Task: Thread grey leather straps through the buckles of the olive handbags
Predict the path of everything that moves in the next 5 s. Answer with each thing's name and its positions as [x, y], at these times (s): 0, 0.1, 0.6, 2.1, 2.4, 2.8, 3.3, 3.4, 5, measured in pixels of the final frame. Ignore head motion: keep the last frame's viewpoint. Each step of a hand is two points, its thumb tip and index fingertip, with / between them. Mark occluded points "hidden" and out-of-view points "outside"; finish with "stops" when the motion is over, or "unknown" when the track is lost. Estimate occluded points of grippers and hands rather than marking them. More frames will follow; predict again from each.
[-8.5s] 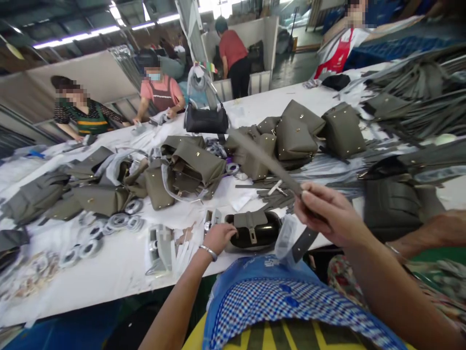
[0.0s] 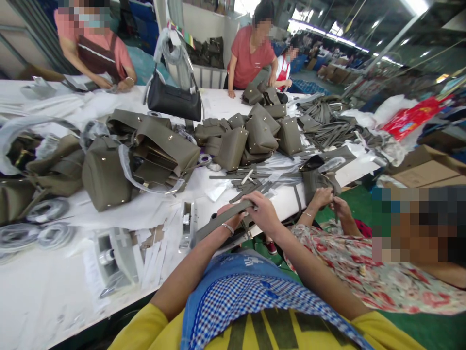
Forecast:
olive handbag with gold buckle: [234, 231] [238, 226] [237, 224] [236, 226] [237, 224] [236, 223] [237, 222] [236, 221] hidden
grey leather strap with plastic wrap: [237, 208] [255, 197] [270, 203] [275, 200] [253, 203] [249, 202] [246, 200] [244, 202] [255, 198]
left hand: [247, 209]/[245, 208] [246, 209]/[244, 206] [246, 206]/[245, 201] [234, 212]/[236, 208] [234, 211]/[235, 206] [234, 210]/[234, 205] [232, 205]/[235, 204] [232, 205]/[235, 204] unknown
right hand: [246, 205]/[241, 201] [257, 196]/[252, 195] [273, 196]/[265, 198] [294, 182]/[275, 176] [267, 201]/[253, 190] [263, 195]/[254, 192] [261, 197]/[249, 188] [255, 205]/[241, 191] [249, 209]/[247, 210]

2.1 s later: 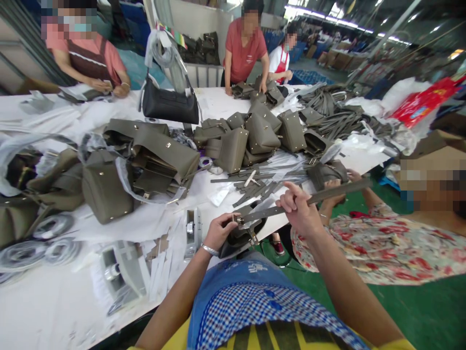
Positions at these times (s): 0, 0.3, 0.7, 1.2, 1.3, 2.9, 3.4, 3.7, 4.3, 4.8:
grey leather strap with plastic wrap: [280, 209] [257, 211] [252, 209] [249, 208] [247, 210] [259, 204] [258, 205] [249, 209] [243, 219] [239, 216]
right hand: [300, 191]/[280, 184] [271, 208]/[256, 197] [267, 201]/[258, 197] [265, 203]/[252, 195] [259, 213]/[244, 199] [254, 216]/[251, 217] [252, 220]/[249, 218] [251, 218]/[252, 219] [242, 225]/[240, 215] [240, 221]/[236, 213]

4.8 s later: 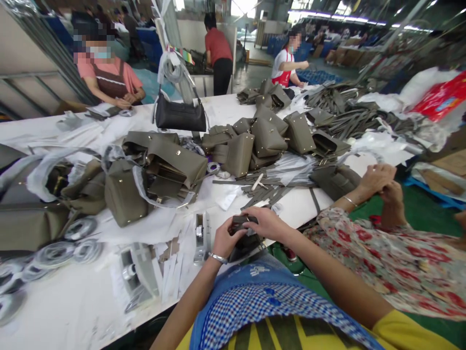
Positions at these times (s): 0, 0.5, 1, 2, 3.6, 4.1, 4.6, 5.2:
olive handbag with gold buckle: [245, 240] [241, 240] [238, 241] [240, 243] [270, 218] [264, 225] [245, 240] [248, 234]
grey leather strap with plastic wrap: [245, 220] [241, 222] [238, 221] [246, 217] [266, 208] [261, 212] [233, 231] [253, 215]
left hand: [246, 232]/[243, 219] [234, 237]/[233, 230] [224, 221]/[224, 230] [238, 237]/[235, 229] unknown
right hand: [246, 225]/[242, 217] [249, 220]/[245, 217] [249, 225]/[243, 217] [242, 229]/[246, 233] [269, 197]/[265, 189] [234, 242]/[231, 233] [233, 237]/[230, 230] [255, 228]/[251, 225]

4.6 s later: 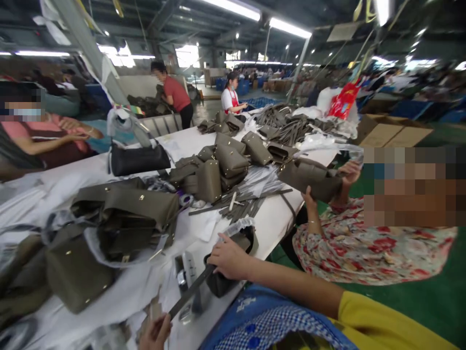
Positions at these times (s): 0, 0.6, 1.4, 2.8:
olive handbag with gold buckle: [229, 267] [229, 261] [227, 262] [235, 254]
grey leather strap with plastic wrap: [215, 262] [230, 238] [221, 239] [234, 234]
right hand: [216, 270]/[211, 262] [233, 251]/[229, 249] [223, 226]/[223, 231] [218, 274]/[211, 265]

